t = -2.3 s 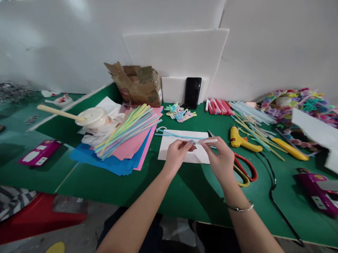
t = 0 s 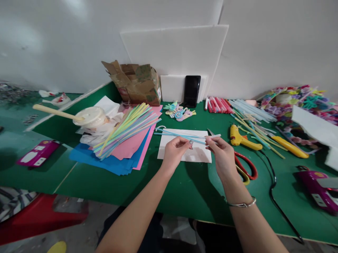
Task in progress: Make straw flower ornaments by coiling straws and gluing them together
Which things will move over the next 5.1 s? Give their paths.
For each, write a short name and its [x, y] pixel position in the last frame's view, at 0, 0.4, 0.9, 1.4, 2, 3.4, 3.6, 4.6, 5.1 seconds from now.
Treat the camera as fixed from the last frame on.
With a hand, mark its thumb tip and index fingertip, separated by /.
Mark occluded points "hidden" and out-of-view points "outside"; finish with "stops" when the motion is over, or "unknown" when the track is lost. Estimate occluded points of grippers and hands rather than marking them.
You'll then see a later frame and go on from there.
white pipe cleaner: [200, 143] [195, 143] [189, 154] [194, 146] [187, 153] [193, 142] [190, 142] [189, 148] [180, 151]
left hand: [193, 141]/[191, 146] [191, 138]/[190, 152] [197, 149]/[195, 153] [194, 141]/[192, 149] [196, 147]/[195, 155] [191, 139]/[193, 152] [188, 138]/[189, 151] [190, 142]/[187, 150] [189, 146]/[189, 154]
right hand: [206, 138]/[206, 140] [196, 144]/[195, 147] [199, 145]/[198, 146] [200, 149]/[191, 149] [197, 146]/[198, 149] [197, 143]/[197, 145] [196, 145]/[194, 146] [195, 149]/[188, 151] [194, 147]/[194, 148]

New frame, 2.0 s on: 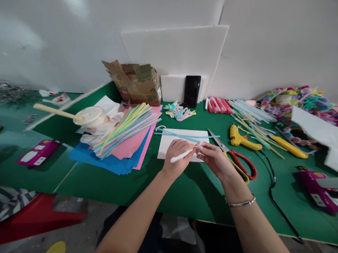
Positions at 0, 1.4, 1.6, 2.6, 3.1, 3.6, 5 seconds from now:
white pipe cleaner: [187, 153] [193, 142] [190, 142] [189, 148] [180, 151] [186, 147] [178, 142]
left hand: [196, 147]/[195, 155] [192, 139]/[193, 152] [188, 138]/[189, 150] [190, 142]/[187, 150] [189, 146]/[189, 154] [188, 140]/[183, 152] [187, 140]/[187, 153]
right hand: [197, 146]/[198, 149] [198, 143]/[197, 145] [196, 145]/[194, 145] [195, 149]/[188, 150] [194, 147]/[194, 148] [195, 149]/[189, 151] [193, 147]/[189, 148]

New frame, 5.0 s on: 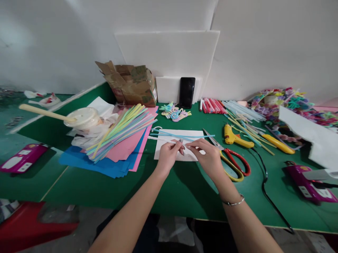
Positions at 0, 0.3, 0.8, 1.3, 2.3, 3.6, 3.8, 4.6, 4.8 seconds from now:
white pipe cleaner: [174, 142] [175, 150] [182, 146] [174, 155] [171, 147] [173, 151] [181, 162] [171, 145] [172, 148]
left hand: [183, 140]/[183, 152] [185, 144]/[186, 154] [186, 141]/[183, 149] [186, 148]/[187, 153] [184, 143]/[185, 152] [185, 145]/[185, 152] [186, 149]/[187, 153] [184, 142]/[183, 154] [185, 145]/[184, 153]

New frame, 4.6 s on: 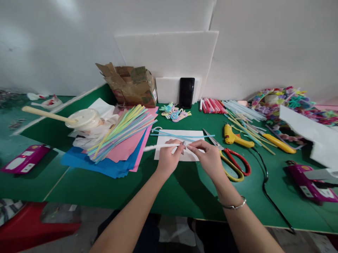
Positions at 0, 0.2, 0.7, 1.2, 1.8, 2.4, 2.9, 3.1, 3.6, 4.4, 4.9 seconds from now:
white pipe cleaner: [169, 145] [171, 149] [185, 142] [186, 147] stops
light blue pipe cleaner: [180, 138] [180, 138] [180, 138] [180, 138] [182, 137] [177, 146] [192, 163] [205, 174] [205, 180] [202, 178] [194, 175]
left hand: [183, 143]/[183, 154] [185, 145]/[184, 153] [170, 134]/[172, 138] [171, 145]/[171, 149] [176, 139]/[178, 137] [164, 131]/[171, 135] [194, 148]/[194, 157] [204, 161]/[202, 171] [191, 146]/[195, 150] [188, 146]/[187, 148] [184, 142]/[183, 146]
right hand: [188, 146]/[189, 148] [187, 148]/[189, 150] [203, 144]/[204, 146] [205, 144]/[203, 143] [200, 143]/[199, 146] [202, 141]/[200, 142] [202, 137]/[201, 140] [201, 139]/[199, 142] [199, 143]/[198, 144] [188, 150]/[189, 153] [184, 146]/[181, 155]

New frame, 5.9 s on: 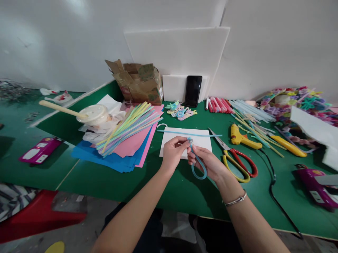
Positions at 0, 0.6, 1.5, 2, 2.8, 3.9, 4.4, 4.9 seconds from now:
light blue pipe cleaner: [202, 178] [202, 177] [200, 171] [197, 173] [194, 165] [185, 155] [185, 152] [183, 154]
left hand: [193, 140]/[189, 143] [191, 139]/[190, 142] [182, 134]/[180, 137] [183, 135]/[181, 138] [177, 131]/[176, 134] [172, 129]/[170, 131] [170, 127]/[168, 130] [169, 127]/[167, 130]
right hand: [192, 145]/[188, 152] [191, 146]/[188, 154] [193, 143]/[180, 155] [186, 147]/[180, 159] [184, 149]/[187, 159] [183, 152]/[188, 165] [184, 148]/[192, 162] [182, 153]/[187, 165]

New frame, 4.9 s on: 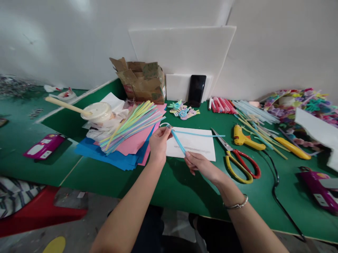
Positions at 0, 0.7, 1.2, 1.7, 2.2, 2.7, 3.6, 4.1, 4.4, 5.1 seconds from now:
light blue pipe cleaner: [186, 153] [192, 166] [189, 159] [186, 157] [186, 157] [188, 157] [187, 157] [194, 135] [208, 135] [215, 153]
left hand: [172, 126]/[171, 129] [192, 138]/[190, 141] [188, 135]/[185, 137] [185, 134]/[182, 136] [185, 133]/[183, 136] [188, 133]/[185, 136] [186, 132]/[184, 135] [180, 131]/[178, 133] [193, 142]/[192, 139] [206, 158]/[207, 165]
right hand: [185, 152]/[190, 165] [190, 155]/[185, 161] [188, 164]/[187, 168] [187, 169]/[183, 173] [188, 175]/[184, 177] [188, 179]/[186, 180] [187, 184]/[187, 184] [210, 140]/[208, 142] [223, 132]/[222, 135] [214, 134]/[208, 136]

